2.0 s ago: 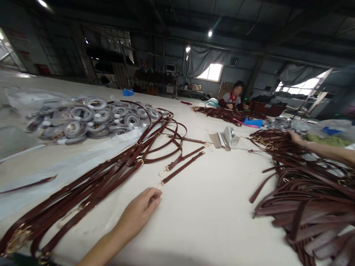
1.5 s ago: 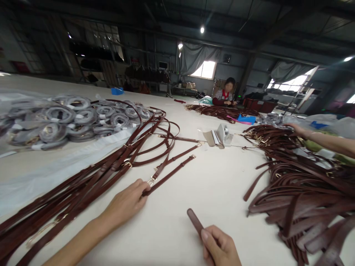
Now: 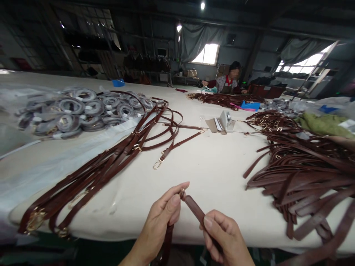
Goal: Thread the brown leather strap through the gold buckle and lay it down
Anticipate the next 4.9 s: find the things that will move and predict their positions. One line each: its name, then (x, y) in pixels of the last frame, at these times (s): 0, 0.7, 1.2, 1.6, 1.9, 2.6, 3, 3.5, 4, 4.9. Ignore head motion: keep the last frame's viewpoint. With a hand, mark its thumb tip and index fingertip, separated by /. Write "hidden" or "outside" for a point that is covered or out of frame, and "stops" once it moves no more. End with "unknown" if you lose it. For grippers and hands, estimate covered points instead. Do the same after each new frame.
long brown leather strap: (197, 211) (181, 217) (184, 222) (175, 215) (178, 211) (212, 200) (212, 202) (242, 249) (189, 227) (205, 233)
short brown strap with gold buckle: (169, 235) (159, 247) (173, 223) (184, 222) (182, 222) (191, 227) (190, 227) (185, 219) (183, 235) (181, 235)
left hand: (176, 195)/(184, 186) (157, 203)/(167, 195) (170, 221)/(180, 206) (183, 225)/(191, 212) (188, 221)/(193, 214) (192, 221)/(201, 216) (191, 220)/(196, 217) (193, 221)/(193, 221) (196, 236)/(193, 232) (193, 239)/(193, 233)
right hand: (206, 216)/(201, 232) (198, 226)/(198, 247) (198, 220)/(205, 245) (193, 217)/(200, 241) (197, 216)/(194, 216) (203, 207)/(200, 219) (203, 209)/(200, 222) (194, 224)/(188, 230) (202, 224)/(195, 226) (213, 219)/(223, 235)

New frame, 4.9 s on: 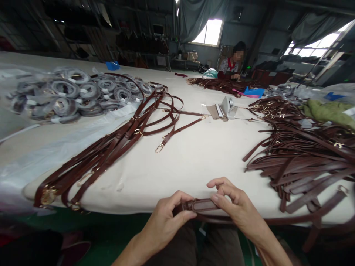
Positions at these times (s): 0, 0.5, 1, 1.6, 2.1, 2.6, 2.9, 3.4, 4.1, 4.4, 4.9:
long brown leather strap: (205, 206) (204, 207) (238, 231) (220, 234) (217, 232) (218, 230) (219, 229) (220, 235) (234, 226) (236, 227) (225, 231)
short brown strap with gold buckle: (183, 208) (183, 210) (151, 242) outside outside outside outside outside (184, 254) (182, 253) (182, 248)
right hand: (213, 194)/(221, 208) (209, 194)/(215, 207) (200, 260)/outside outside outside outside outside outside (189, 256)/outside (189, 254)/outside (204, 260)/outside

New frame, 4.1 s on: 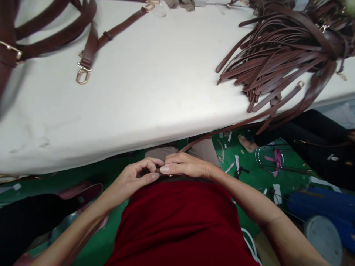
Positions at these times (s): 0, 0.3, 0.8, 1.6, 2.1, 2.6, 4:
long brown leather strap: (202, 138) (203, 138) (194, 145) (155, 180) (114, 172) (115, 157) (164, 150)
short brown strap with gold buckle: (159, 171) (156, 171) (157, 168) (115, 168) (64, 163) (93, 148) (90, 146)
left hand: (159, 172)/(154, 177) (151, 169)/(147, 176) (135, 166)/(131, 171) (134, 175)/(147, 164) (79, 166)/(113, 162) (94, 159)/(123, 152) (104, 154)/(127, 158)
right hand: (159, 172)/(174, 178) (157, 171)/(172, 179) (176, 169)/(190, 176) (167, 183)/(172, 195) (121, 174)/(136, 186) (124, 161)/(131, 178) (126, 167)/(116, 178)

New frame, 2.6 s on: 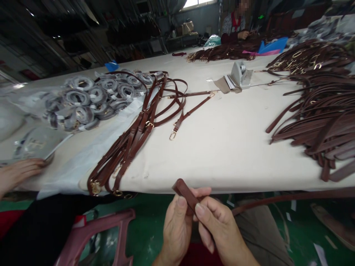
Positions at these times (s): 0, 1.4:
long brown leather strap: (190, 198) (226, 203)
left hand: (181, 197)/(193, 194) (187, 194)/(198, 202)
right hand: (198, 205)/(195, 223) (195, 210)/(185, 217)

